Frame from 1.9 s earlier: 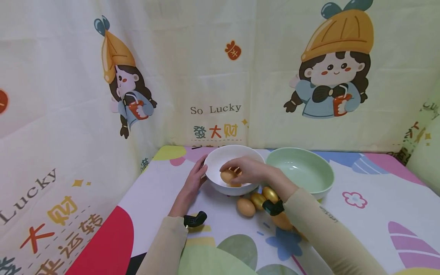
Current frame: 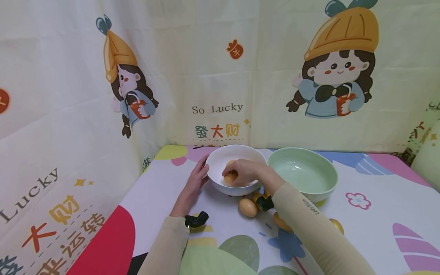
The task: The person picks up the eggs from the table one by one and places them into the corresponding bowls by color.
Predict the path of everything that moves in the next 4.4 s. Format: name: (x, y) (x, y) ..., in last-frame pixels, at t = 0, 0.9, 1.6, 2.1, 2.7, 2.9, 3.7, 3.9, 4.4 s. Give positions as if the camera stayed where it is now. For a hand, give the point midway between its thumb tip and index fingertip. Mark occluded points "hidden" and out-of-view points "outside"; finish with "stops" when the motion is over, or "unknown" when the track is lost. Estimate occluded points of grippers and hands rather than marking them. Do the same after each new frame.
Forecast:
right hand: (227, 182) (227, 177) (233, 186) (242, 197) (246, 210) (245, 212) (243, 215) (244, 217) (240, 221)

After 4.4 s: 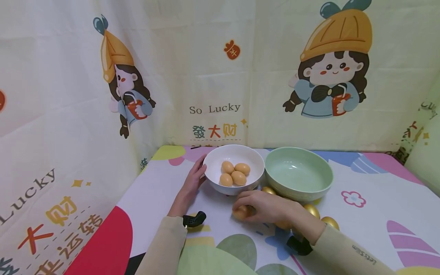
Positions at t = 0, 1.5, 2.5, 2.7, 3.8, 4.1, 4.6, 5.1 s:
brown egg: (241, 212) (239, 183) (232, 176) (232, 176) (235, 177) stops
right hand: (238, 220) (234, 189) (228, 178) (229, 179) (232, 181) (232, 179) (234, 171) (237, 172)

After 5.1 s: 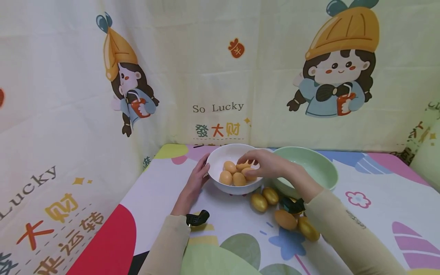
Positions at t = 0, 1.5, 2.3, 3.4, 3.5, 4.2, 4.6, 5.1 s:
brown egg: (285, 219) (285, 219) (285, 220) (280, 225) (280, 225) (276, 210) (271, 194) (259, 173)
right hand: (241, 171) (269, 202) (279, 217) (275, 230) (275, 229) (274, 214) (266, 198) (255, 176)

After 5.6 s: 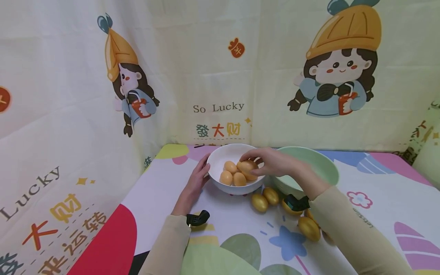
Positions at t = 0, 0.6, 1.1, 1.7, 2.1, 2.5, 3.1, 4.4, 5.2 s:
brown egg: (248, 167) (236, 166) (234, 167) (233, 170) (233, 173) stops
right hand: (245, 169) (236, 169) (233, 169) (231, 172) (231, 174) (231, 175) (233, 169) (249, 171) (277, 177)

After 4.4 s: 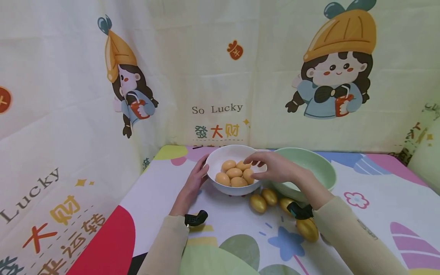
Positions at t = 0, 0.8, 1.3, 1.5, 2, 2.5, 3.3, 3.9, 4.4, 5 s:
left hand: (208, 159) (208, 159) (204, 161) (201, 162) (201, 166) (201, 168) (222, 181) (255, 203) (264, 207) (267, 211)
right hand: (248, 172) (276, 177) (301, 167) (313, 162) (334, 159) (335, 163) stops

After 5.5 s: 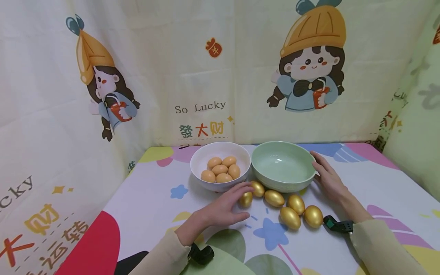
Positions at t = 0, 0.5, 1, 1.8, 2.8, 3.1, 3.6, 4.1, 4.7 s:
shiny golden egg: (245, 199) (247, 206) (250, 212) (251, 217) (261, 183) (268, 173) (278, 165) (279, 170) (279, 174)
left hand: (252, 204) (253, 209) (253, 216) (254, 221) (264, 186) (270, 175) (282, 167) (283, 171) (282, 175)

